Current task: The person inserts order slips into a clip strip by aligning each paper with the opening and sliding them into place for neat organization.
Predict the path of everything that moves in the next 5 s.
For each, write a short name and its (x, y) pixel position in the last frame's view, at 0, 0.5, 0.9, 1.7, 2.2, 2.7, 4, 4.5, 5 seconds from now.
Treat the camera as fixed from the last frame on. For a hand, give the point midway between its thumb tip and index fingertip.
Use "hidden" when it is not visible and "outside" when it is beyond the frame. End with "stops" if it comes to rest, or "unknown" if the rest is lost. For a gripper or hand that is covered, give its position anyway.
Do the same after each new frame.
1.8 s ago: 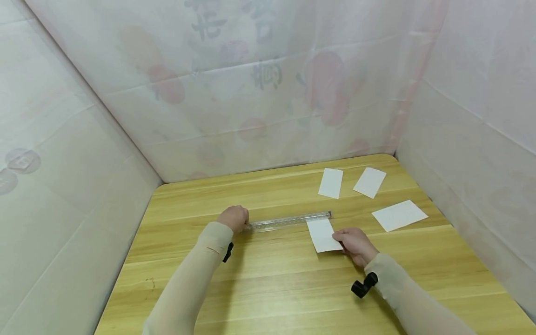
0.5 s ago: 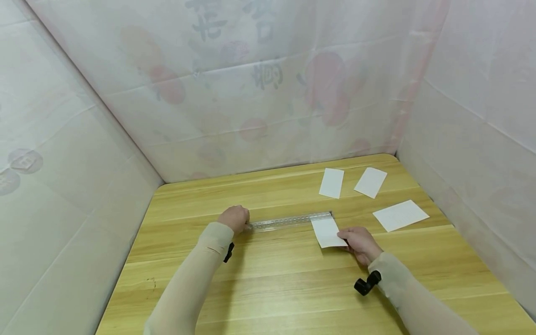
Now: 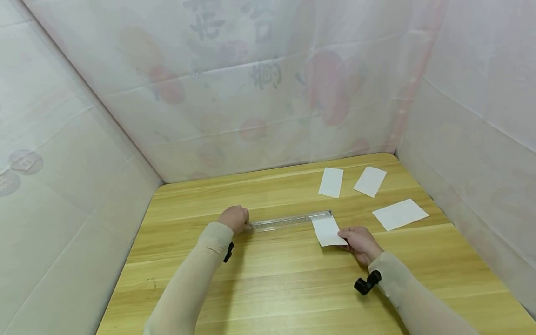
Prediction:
right hand: (346, 234) (346, 232) (345, 229) (344, 228) (344, 228) (344, 228) (407, 221) (425, 215) (419, 215)

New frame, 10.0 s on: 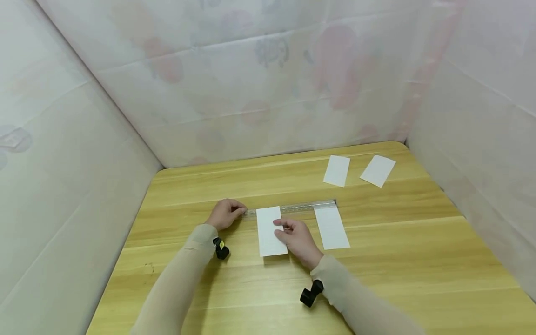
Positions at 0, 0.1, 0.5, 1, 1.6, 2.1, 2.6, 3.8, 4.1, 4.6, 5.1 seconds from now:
white paper order slip: hidden (268, 233) (257, 240) (256, 238) (254, 235) (254, 234) (254, 233) (253, 232) (254, 231) (256, 231) (260, 230)

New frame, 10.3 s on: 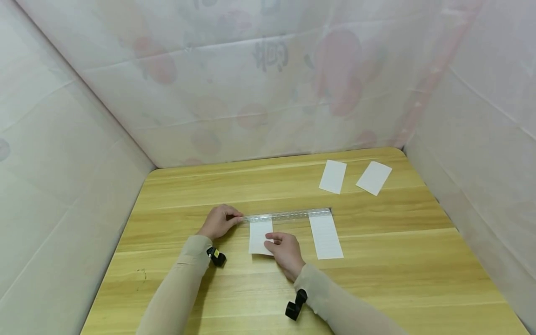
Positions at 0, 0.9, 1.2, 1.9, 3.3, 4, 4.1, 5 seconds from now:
white paper order slip: (261, 235) (267, 235) (269, 235) (270, 235) (277, 234) stops
left hand: (250, 220) (249, 220) (249, 220) (249, 220) (250, 220) (261, 220) stops
right hand: (272, 241) (278, 240) (279, 241) (281, 239) (289, 238) stops

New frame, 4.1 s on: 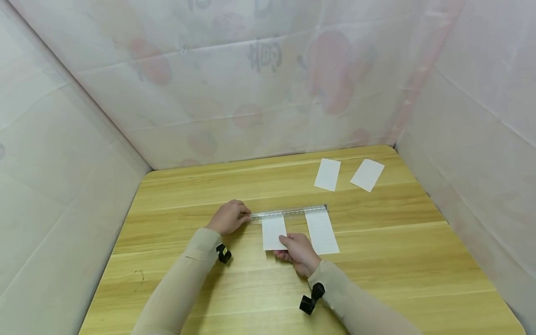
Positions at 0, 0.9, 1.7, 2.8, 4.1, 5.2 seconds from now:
white paper order slip: (274, 232) (274, 232) (275, 229) (278, 231) (282, 229) (285, 228)
right hand: (286, 239) (287, 238) (287, 237) (290, 235) (295, 233) (298, 232)

